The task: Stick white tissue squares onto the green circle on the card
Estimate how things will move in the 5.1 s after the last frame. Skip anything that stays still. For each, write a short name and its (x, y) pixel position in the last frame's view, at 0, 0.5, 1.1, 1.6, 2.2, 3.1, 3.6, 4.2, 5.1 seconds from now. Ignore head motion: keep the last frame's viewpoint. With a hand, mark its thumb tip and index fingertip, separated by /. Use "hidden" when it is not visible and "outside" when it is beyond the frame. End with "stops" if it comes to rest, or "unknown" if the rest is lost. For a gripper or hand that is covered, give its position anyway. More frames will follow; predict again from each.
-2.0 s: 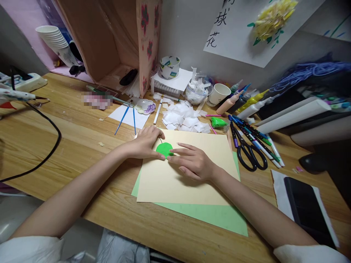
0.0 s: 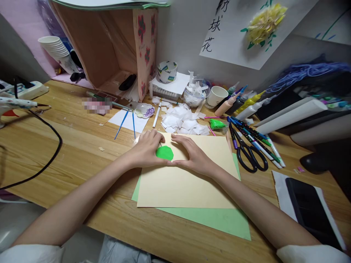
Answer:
green clay in clear plastic wrapper: (217, 124) (217, 124) (217, 124) (219, 120) (229, 116) (226, 118) (225, 118) (226, 121) (224, 129)
left hand: (171, 162)/(163, 144) (171, 161)/(165, 144) (182, 136)/(181, 137) (215, 123)/(215, 118) (237, 122)/(235, 116) (240, 126)/(237, 122) (239, 127)/(236, 121) (238, 128)/(234, 122) (241, 127)/(240, 119)
right hand: (172, 165)/(171, 140) (171, 158)/(170, 140) (232, 125)/(233, 128) (226, 121)/(220, 125) (239, 115)/(239, 113) (236, 119)/(239, 116) (237, 118)/(237, 115) (234, 120)/(236, 121) (236, 131)/(226, 120)

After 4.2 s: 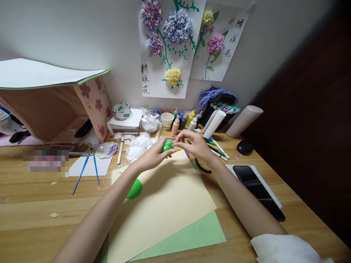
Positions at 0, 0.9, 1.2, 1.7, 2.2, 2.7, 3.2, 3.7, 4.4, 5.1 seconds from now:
green clay in clear plastic wrapper: (168, 145) (169, 153) (166, 154) (163, 147) (115, 157) (112, 170) (116, 171) stops
small pinch of green clay: hidden hidden hidden (179, 141) (153, 171) (133, 194) (134, 194) hidden hidden hidden
left hand: (177, 149)/(176, 144) (176, 148)/(179, 140) (174, 145)/(176, 140) (173, 139)/(174, 136) (125, 146)/(125, 149) (119, 159)/(120, 162) (123, 162)/(123, 164) stops
right hand: (174, 143)/(176, 143) (176, 152)/(170, 144) (171, 151)/(168, 147) (183, 140)/(181, 140) (153, 173)/(152, 166) (137, 194)/(134, 195) (143, 199)/(135, 199) (144, 193)/(136, 194) (141, 201)/(133, 199) (144, 204)/(130, 200)

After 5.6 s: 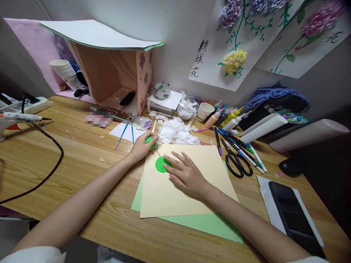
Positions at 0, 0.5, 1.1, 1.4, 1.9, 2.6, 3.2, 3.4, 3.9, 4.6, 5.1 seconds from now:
green clay in clear plastic wrapper: (151, 142) (151, 142) (151, 142) (151, 142) (151, 142) (152, 143) (166, 156) (167, 157) (167, 156) (168, 155) (155, 142)
left hand: (160, 137)/(158, 139) (159, 137)/(157, 139) (160, 137)/(157, 139) (160, 136)/(157, 139) (160, 137)/(158, 139) (160, 137)/(158, 139) (166, 147)/(172, 146) (168, 148)/(172, 146) (167, 146)/(171, 146) (167, 146)/(172, 146) (152, 132)/(156, 135)
right hand: (172, 175)/(164, 167) (171, 175)/(164, 166) (169, 182)/(160, 166) (168, 185)/(160, 168) (174, 177)/(165, 171) (172, 174)/(167, 157) (179, 161)/(176, 158) (180, 159)/(180, 159) (182, 158)/(178, 157) (180, 156)/(180, 155) (170, 177)/(164, 167)

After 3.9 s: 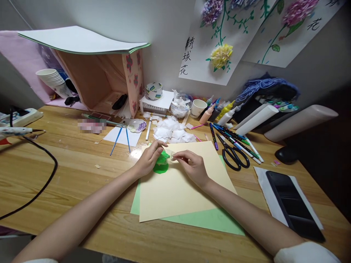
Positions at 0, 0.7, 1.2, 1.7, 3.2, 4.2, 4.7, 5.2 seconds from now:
green clay in clear plastic wrapper: (163, 157) (164, 155) (150, 143) stops
left hand: (162, 147)/(167, 146) (161, 147)/(167, 146) (146, 133)/(151, 137) (144, 133)/(149, 137) stops
right hand: (178, 157)/(174, 157) (175, 156)/(176, 154) (168, 177)/(161, 168) (167, 180)/(158, 169) (166, 182)/(156, 164) (165, 188)/(155, 173) (168, 180)/(161, 172) (171, 173)/(163, 167)

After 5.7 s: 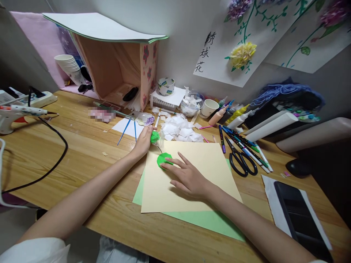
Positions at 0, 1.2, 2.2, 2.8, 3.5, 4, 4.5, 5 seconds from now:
green clay in clear plastic wrapper: (155, 137) (156, 138) (165, 146) (170, 147) (170, 148) (173, 152) (170, 149) (153, 133)
small pinch of green clay: hidden hidden hidden hidden hidden hidden (179, 152) (162, 166)
left hand: (152, 125)/(157, 130) (152, 126)/(157, 131) (165, 138)/(169, 137) (172, 142)/(173, 138) (172, 143)/(173, 141) (177, 148)/(177, 147) (177, 147)/(177, 145) (157, 127)/(156, 127)
right hand: (171, 182)/(161, 166) (165, 189)/(156, 169) (181, 155)/(178, 153) (183, 153)/(182, 151) (182, 156)/(179, 148) (180, 157)/(178, 149) (184, 155)/(182, 154) (163, 166)/(161, 164)

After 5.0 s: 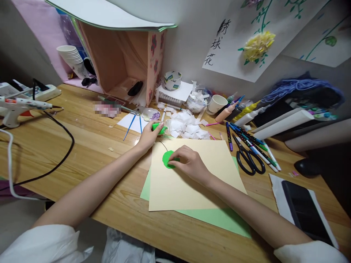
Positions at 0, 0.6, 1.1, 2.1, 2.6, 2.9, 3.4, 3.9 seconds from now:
green clay in clear plastic wrapper: (160, 129) (161, 130) (160, 129) (160, 129) (160, 129) (160, 130) (160, 130) (168, 136)
left hand: (164, 123)/(163, 123) (164, 125)/(164, 125) (164, 124)/(164, 125) (164, 124)/(164, 125) (164, 124)/(164, 125) (164, 124)/(164, 125) (164, 124)/(164, 124) (173, 132)/(173, 131)
right hand: (170, 162)/(168, 161) (170, 173)/(162, 166) (172, 169)/(163, 162) (170, 174)/(161, 165) (173, 170)/(163, 163) (174, 169)/(164, 164) (177, 167)/(166, 163) (190, 144)/(186, 140)

